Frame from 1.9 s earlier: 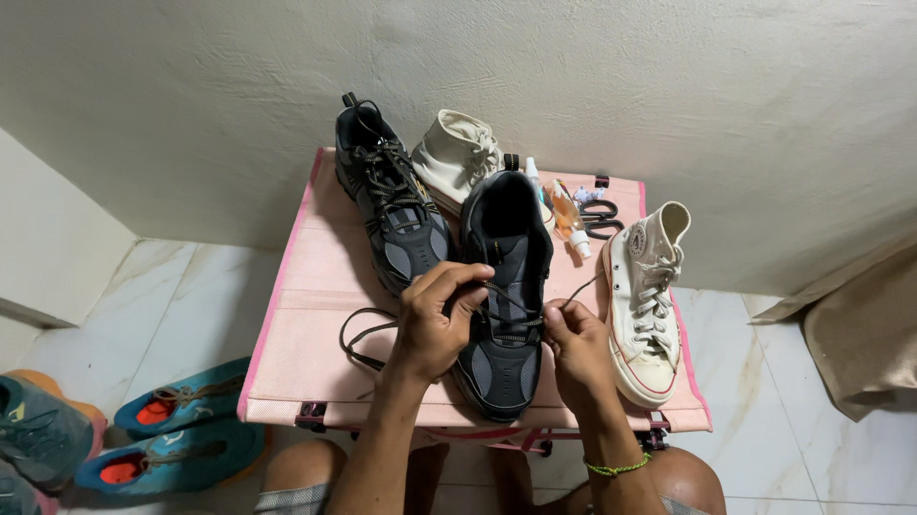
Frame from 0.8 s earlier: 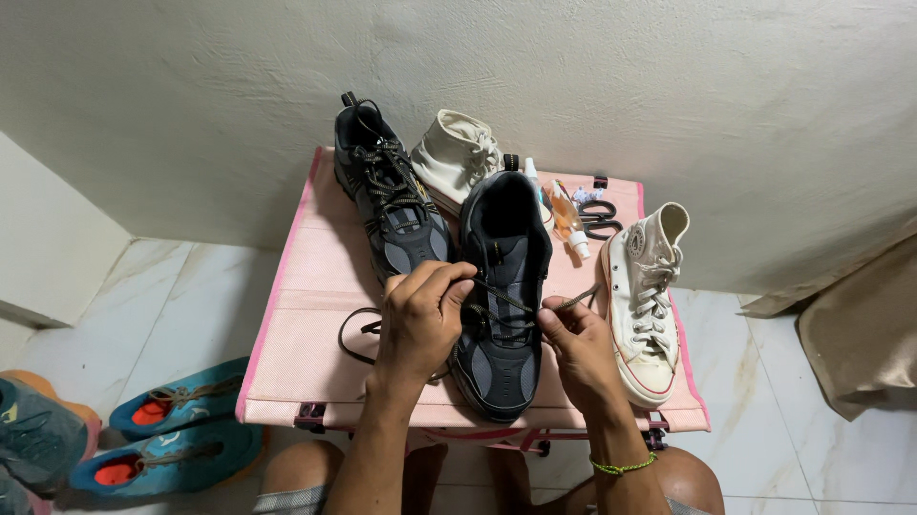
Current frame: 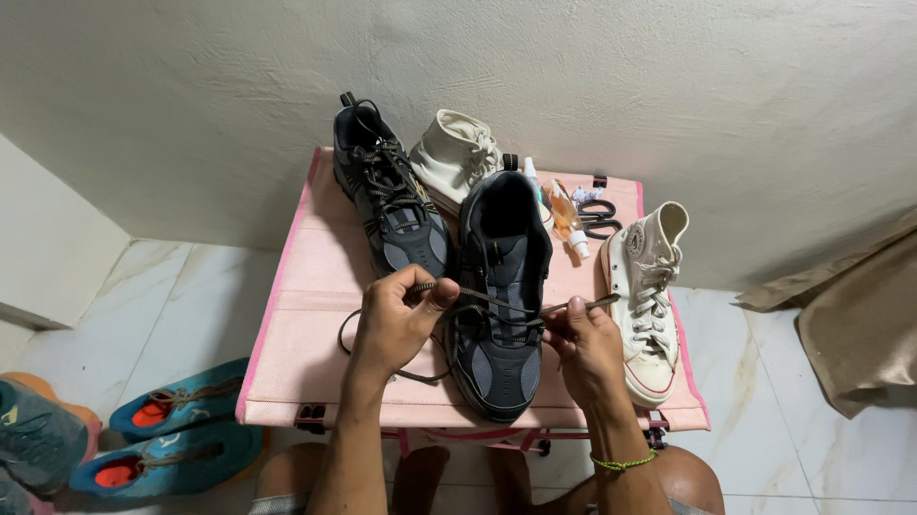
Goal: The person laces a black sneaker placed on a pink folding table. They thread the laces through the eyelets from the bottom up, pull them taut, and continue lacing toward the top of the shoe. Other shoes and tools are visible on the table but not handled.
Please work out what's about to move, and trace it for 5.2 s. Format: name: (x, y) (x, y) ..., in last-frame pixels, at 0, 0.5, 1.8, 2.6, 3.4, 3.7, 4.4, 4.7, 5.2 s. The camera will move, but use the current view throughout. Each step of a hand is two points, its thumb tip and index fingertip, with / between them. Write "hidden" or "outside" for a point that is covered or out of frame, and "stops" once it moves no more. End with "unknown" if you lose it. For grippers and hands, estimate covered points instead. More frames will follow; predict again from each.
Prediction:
black shoelace: (513, 308) (513, 308) (517, 315) (510, 312) (516, 314) (517, 313) (517, 319) (516, 318) (527, 327)
left hand: (458, 285)/(437, 306) (433, 271)/(422, 272) (486, 308)/(478, 291) (431, 289)/(446, 274) (479, 287)/(489, 275) (479, 291)/(496, 273) (486, 313)/(498, 278) (486, 317)/(501, 292) (517, 319)/(511, 305)
right hand: (575, 296)/(564, 307) (584, 299)/(572, 309) (564, 301)/(561, 307) (552, 303)/(547, 309) (568, 302)/(553, 316) (568, 302)/(554, 314) (549, 304)/(550, 307) stops

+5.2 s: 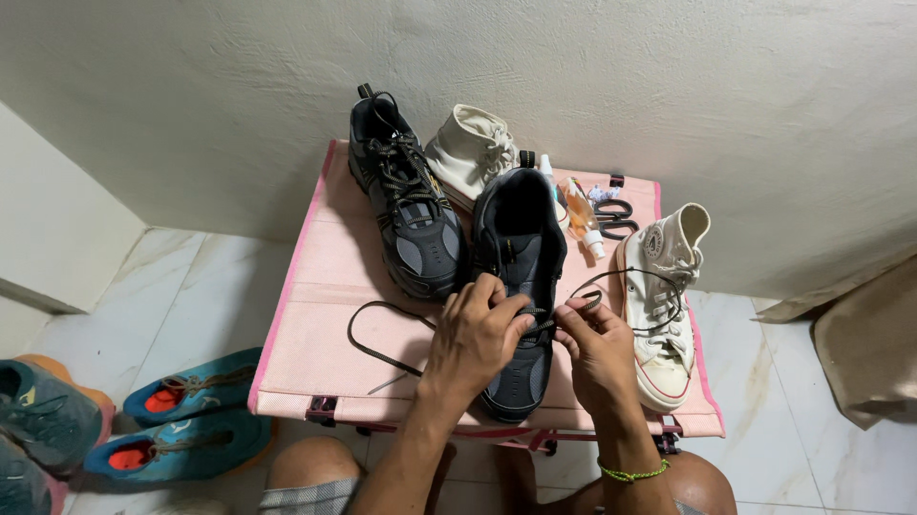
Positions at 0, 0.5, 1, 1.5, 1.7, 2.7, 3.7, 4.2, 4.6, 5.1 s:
black shoelace: (540, 325) (533, 322) (544, 321) (546, 318) (550, 319) (533, 328) (518, 319) (510, 318) (511, 322) (522, 323)
left hand: (531, 317)/(524, 302) (506, 316)/(518, 285) (537, 319)/(530, 303) (539, 314)/(532, 307) (541, 317)/(535, 310) (522, 319)/(520, 297) (471, 304)/(486, 296) (482, 305)/(512, 292) (479, 296)/(509, 279) (514, 322)/(518, 308)
right hand: (560, 303)/(567, 302) (565, 306)/(580, 299) (553, 316)/(554, 309) (552, 309)/(545, 320) (554, 320)/(548, 327) (578, 314)/(562, 317) (570, 311)/(569, 303) (526, 324)/(521, 318) (529, 328)/(524, 322) (524, 328)/(546, 285)

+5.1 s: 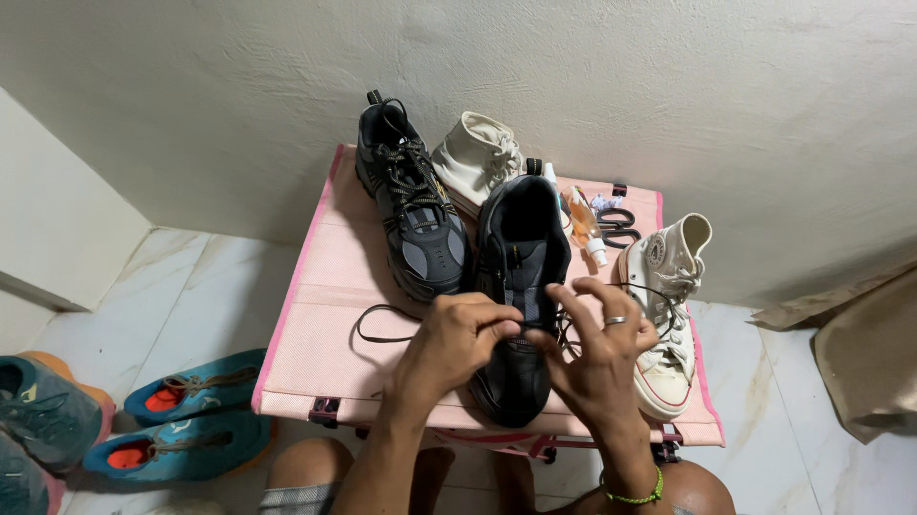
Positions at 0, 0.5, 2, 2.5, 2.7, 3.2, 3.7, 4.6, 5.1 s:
black shoelace: (526, 328) (531, 327) (525, 312) (518, 313) (516, 314) (512, 315) (502, 315) stops
left hand: (518, 327)/(522, 313) (510, 324)/(508, 313) (498, 308)/(506, 305) (515, 307)/(516, 297) (513, 301)/(511, 297) (498, 289)/(493, 289) (486, 293)/(487, 291) (487, 303)/(493, 287) (438, 301)/(459, 288)
right hand: (527, 333)/(550, 291) (579, 319)/(559, 324) (556, 313)/(546, 311) (530, 320)/(520, 312) (522, 318)/(522, 305) (527, 307)/(522, 308) (512, 308)/(511, 309) (502, 313)/(500, 310) (515, 320)/(508, 304)

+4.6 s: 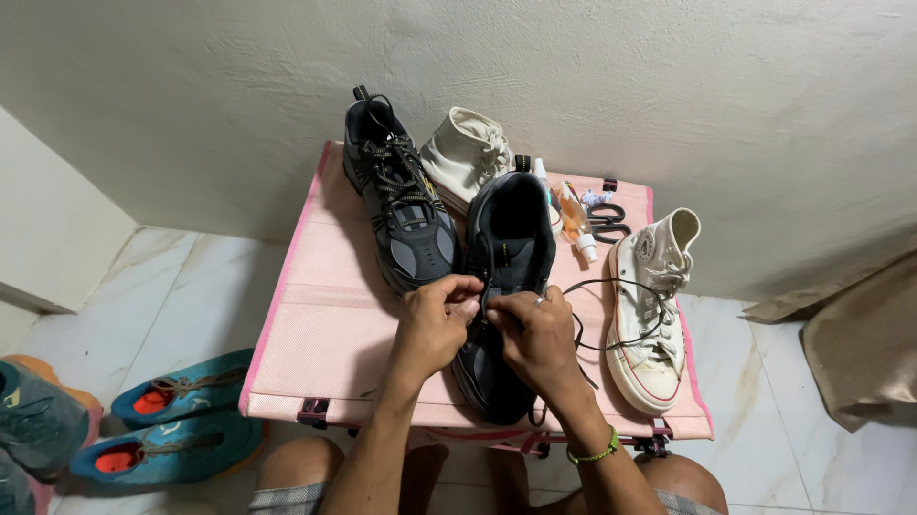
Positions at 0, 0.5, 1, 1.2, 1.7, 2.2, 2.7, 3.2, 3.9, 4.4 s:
black shoelace: (484, 313) (487, 311) (490, 311) (495, 315) (511, 316) (494, 313) (500, 311) (509, 310) stops
left hand: (477, 302)/(483, 285) (426, 300)/(448, 287) (439, 295)/(437, 297) (486, 308)/(487, 299) (487, 313)/(480, 293) (441, 311)/(440, 300) (468, 308)/(467, 315) (447, 294)/(443, 296) (500, 300)/(479, 277) (464, 305)/(467, 297)
right hand: (492, 311)/(490, 309) (505, 318)/(498, 303) (511, 315)/(505, 304) (508, 313)/(502, 304) (542, 324)/(536, 297) (534, 327)/(520, 308) (533, 311)/(521, 305) (562, 312)/(548, 296) (530, 303)/(529, 310) (545, 302)/(540, 296)

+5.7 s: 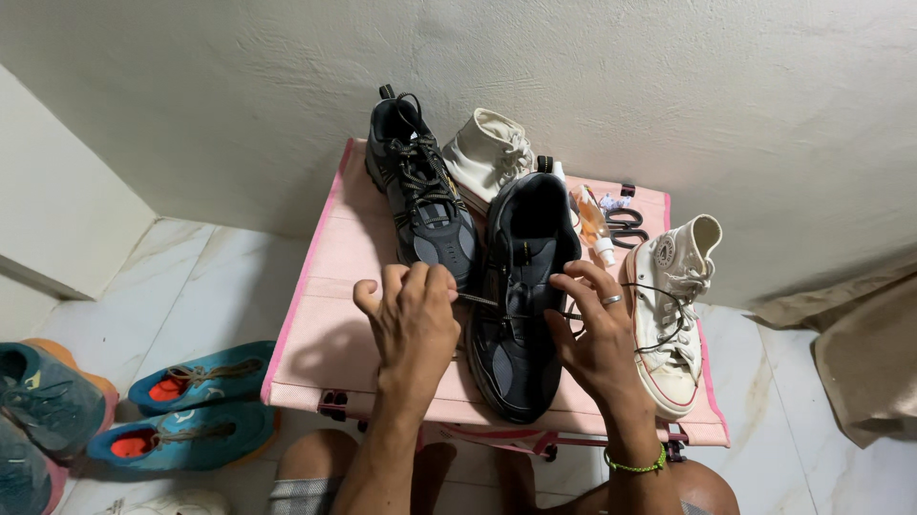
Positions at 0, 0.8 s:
left hand: (452, 287)/(447, 295) (463, 271)/(459, 284)
right hand: (548, 311)/(552, 279) (580, 315)/(554, 307)

